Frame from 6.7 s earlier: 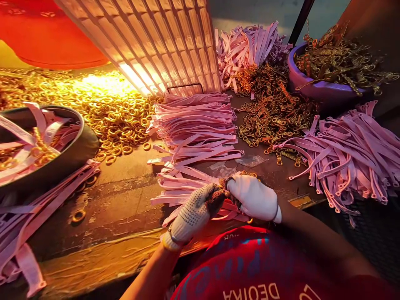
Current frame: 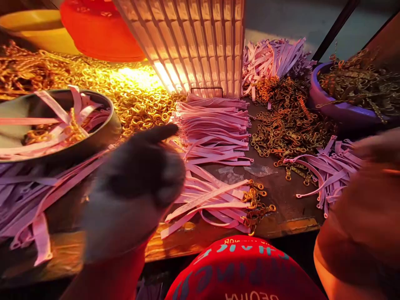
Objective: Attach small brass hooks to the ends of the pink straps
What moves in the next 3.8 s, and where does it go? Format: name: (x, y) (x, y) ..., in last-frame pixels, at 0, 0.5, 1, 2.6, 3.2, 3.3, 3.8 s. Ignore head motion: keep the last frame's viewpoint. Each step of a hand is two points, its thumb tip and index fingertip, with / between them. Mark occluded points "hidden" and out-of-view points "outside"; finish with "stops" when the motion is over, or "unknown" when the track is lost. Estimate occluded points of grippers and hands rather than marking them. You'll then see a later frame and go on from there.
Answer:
pink strap: (216, 161) (211, 159) (206, 159) (213, 175) (219, 189) hidden hidden
small brass hook: hidden (258, 169) (247, 172) (238, 192) hidden hidden hidden
small brass hook: hidden hidden hidden hidden hidden (259, 154) (250, 161)

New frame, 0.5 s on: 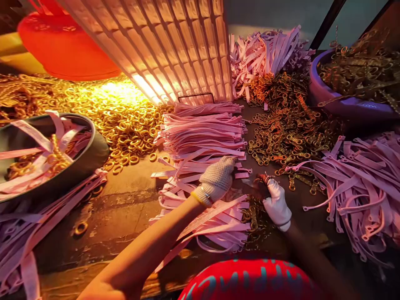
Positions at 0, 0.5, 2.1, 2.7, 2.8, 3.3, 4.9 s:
pink strap: (206, 172) (198, 177) (205, 198) (213, 216) hidden hidden hidden
small brass hook: (258, 180) (245, 189) (236, 214) hidden hidden hidden hidden
small brass hook: hidden hidden hidden hidden (258, 163) (248, 174) (228, 230)
left hand: (231, 170)/(237, 162) (231, 186)/(229, 196) (230, 222)/(234, 226) (198, 209)/(210, 211) (204, 199)/(225, 208) (225, 212)/(224, 196) (224, 202)/(216, 211)
right hand: (264, 191)/(258, 178) (257, 203)/(246, 195) unknown

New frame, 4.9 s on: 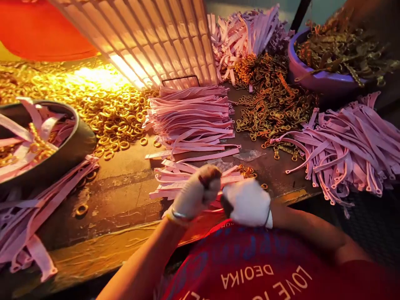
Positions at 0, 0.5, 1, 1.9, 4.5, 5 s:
small brass hook: (222, 193) (239, 158) (233, 158) (223, 170) (220, 173) (219, 180)
left hand: (214, 162)/(208, 172) (238, 159)/(234, 167) (233, 153)/(229, 161) (223, 166)/(215, 180) (215, 177)/(216, 165) (213, 186)/(222, 175)
right hand: (228, 212)/(229, 207) (245, 169)/(242, 160) (236, 165)/(237, 163) (235, 180)/(228, 175) (223, 187)/(212, 182) (227, 182)/(222, 167)

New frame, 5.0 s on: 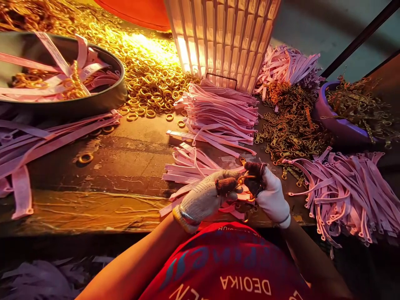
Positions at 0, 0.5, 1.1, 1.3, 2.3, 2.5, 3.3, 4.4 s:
small brass hook: (242, 178) (244, 175) (239, 174) (251, 171) (240, 170) (232, 175) (236, 180) (246, 166)
left hand: (242, 181)/(246, 174) (243, 180)/(241, 184) (237, 179)/(237, 172) (233, 183)/(242, 179) (222, 178)/(228, 177) (231, 177)/(227, 174) (238, 180)/(238, 173) (237, 159)/(233, 163)
right hand: (246, 183)/(245, 168) (247, 178)/(248, 165) (239, 180)/(239, 172) (250, 174)/(253, 167) (242, 171)/(240, 169) (232, 180)/(227, 169) (240, 189)/(233, 186) (253, 176)/(244, 168)

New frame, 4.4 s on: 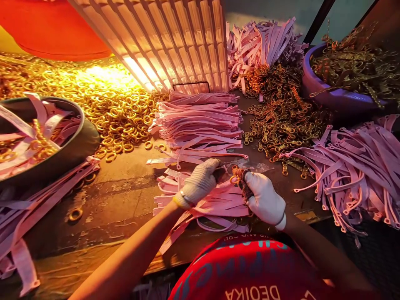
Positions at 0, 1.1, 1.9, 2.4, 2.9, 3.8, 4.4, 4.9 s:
pink strap: (195, 161) (201, 184) (186, 202) (211, 197) hidden hidden hidden hidden
pink strap: (212, 153) (212, 153) (212, 153) (212, 153) (212, 153) (212, 153) (207, 154) (205, 168)
small brass hook: (236, 178) (225, 200) (228, 202) hidden hidden hidden hidden hidden
small brass hook: hidden hidden hidden hidden (250, 138) (234, 190) (247, 174) (231, 187)
left hand: (226, 172)/(224, 176) (225, 208)/(224, 210) (224, 213)/(228, 213) (211, 201)/(215, 192) (218, 195)/(225, 192) (231, 192)/(223, 203) (246, 159)/(244, 161) (225, 186)/(219, 203)
right hand: (246, 187)/(235, 181) (233, 200)/(231, 196) (238, 209)/(235, 204) (253, 150)/(250, 149) (255, 141)/(253, 141) (237, 205)/(236, 202) (257, 191)/(248, 174) (243, 198)/(238, 193)

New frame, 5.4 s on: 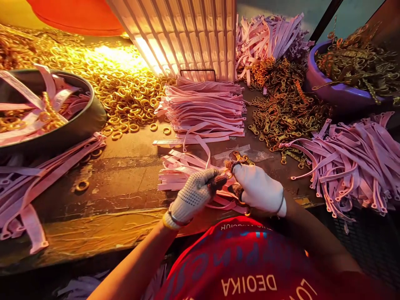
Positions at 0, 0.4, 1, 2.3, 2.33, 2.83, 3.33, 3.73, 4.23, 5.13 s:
pink strap: (205, 147) (204, 153) (210, 166) hidden hidden hidden hidden hidden hidden hidden
pink strap: hidden hidden hidden (203, 135) (203, 135) (203, 135) (203, 136) (193, 147) (199, 156) (200, 160)
small brass hook: hidden hidden hidden (229, 173) (230, 174) (238, 159) (249, 155) (245, 161) (231, 166) (228, 178)
left hand: (228, 179)/(228, 184) (227, 188)/(227, 196) (189, 168)/(190, 164) (226, 174)/(226, 180) (226, 175)/(226, 176) (229, 154)/(232, 156) (225, 143)/(226, 142) (227, 155)/(224, 159) (229, 162)/(219, 178) (228, 180)/(229, 187)
right hand: (242, 183)/(233, 175) (238, 190)/(234, 183) (251, 150)/(252, 151) (236, 178)/(234, 178) (237, 180)/(235, 178) (238, 167)/(236, 167) (254, 161)/(248, 152) (252, 175)/(240, 166) (241, 175)/(237, 173) (237, 185)/(235, 177)

